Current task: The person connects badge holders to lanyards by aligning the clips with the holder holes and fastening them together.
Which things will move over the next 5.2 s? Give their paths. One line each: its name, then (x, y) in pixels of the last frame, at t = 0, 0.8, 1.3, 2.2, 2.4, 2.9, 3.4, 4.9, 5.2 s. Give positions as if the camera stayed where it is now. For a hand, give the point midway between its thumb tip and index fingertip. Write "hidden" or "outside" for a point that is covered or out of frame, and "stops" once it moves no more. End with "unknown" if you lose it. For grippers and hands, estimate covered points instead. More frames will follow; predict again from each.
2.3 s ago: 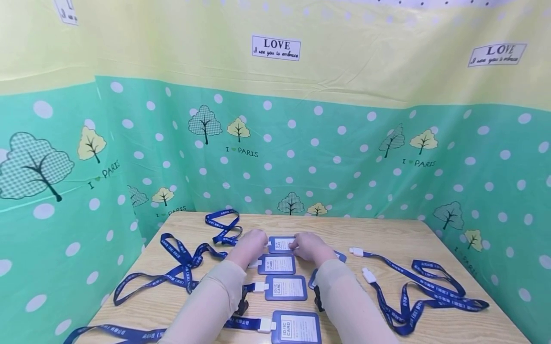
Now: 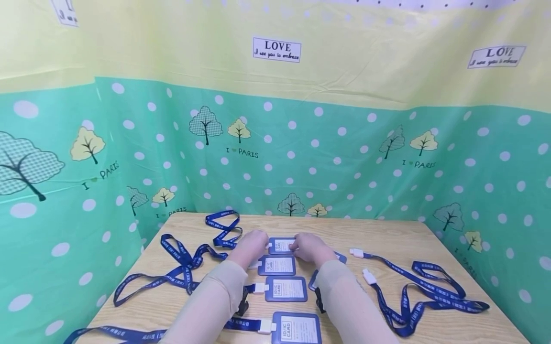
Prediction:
left hand: (262, 251) (262, 250) (262, 250) (265, 240) (270, 234) (281, 225) (290, 225) (321, 251) (326, 259)
right hand: (289, 253) (289, 254) (288, 253) (291, 244) (294, 240) (304, 228) (318, 225) (366, 241) (370, 251)

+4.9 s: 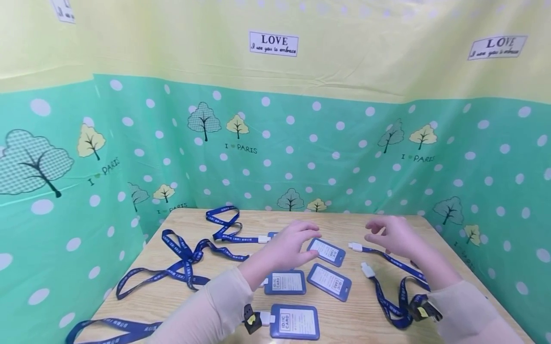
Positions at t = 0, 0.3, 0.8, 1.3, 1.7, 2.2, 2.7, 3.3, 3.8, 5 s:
left hand: (318, 246) (323, 254) (329, 263) (333, 274) (334, 277) (335, 281) (336, 283) (336, 284) (336, 285) (338, 302)
right hand: (363, 236) (367, 246) (367, 258) (366, 264) (365, 272) (364, 276) (364, 277) (364, 278) (363, 281) (370, 296)

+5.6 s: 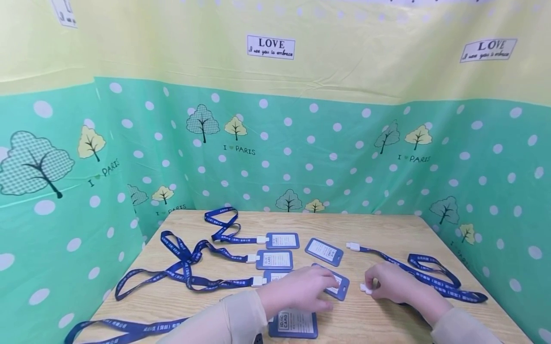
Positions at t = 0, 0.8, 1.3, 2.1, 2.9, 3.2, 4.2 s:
left hand: (335, 300) (330, 267) (326, 259) (323, 265) (323, 283) (322, 284) (321, 292)

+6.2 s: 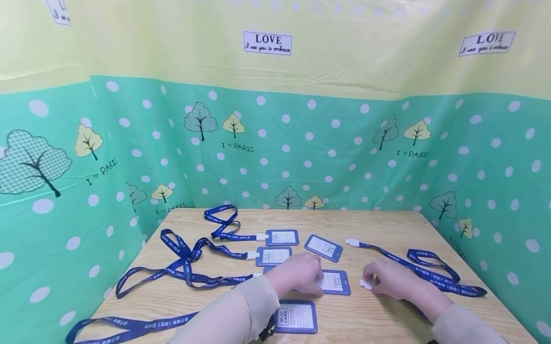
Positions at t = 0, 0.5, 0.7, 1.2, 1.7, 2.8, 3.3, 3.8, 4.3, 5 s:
blue lanyard with white clip: (365, 284) (365, 283) (365, 284) (364, 284) (362, 283) (358, 283) stops
right hand: (366, 290) (367, 291) (366, 290) (365, 291) (363, 290) (358, 290) (358, 289) stops

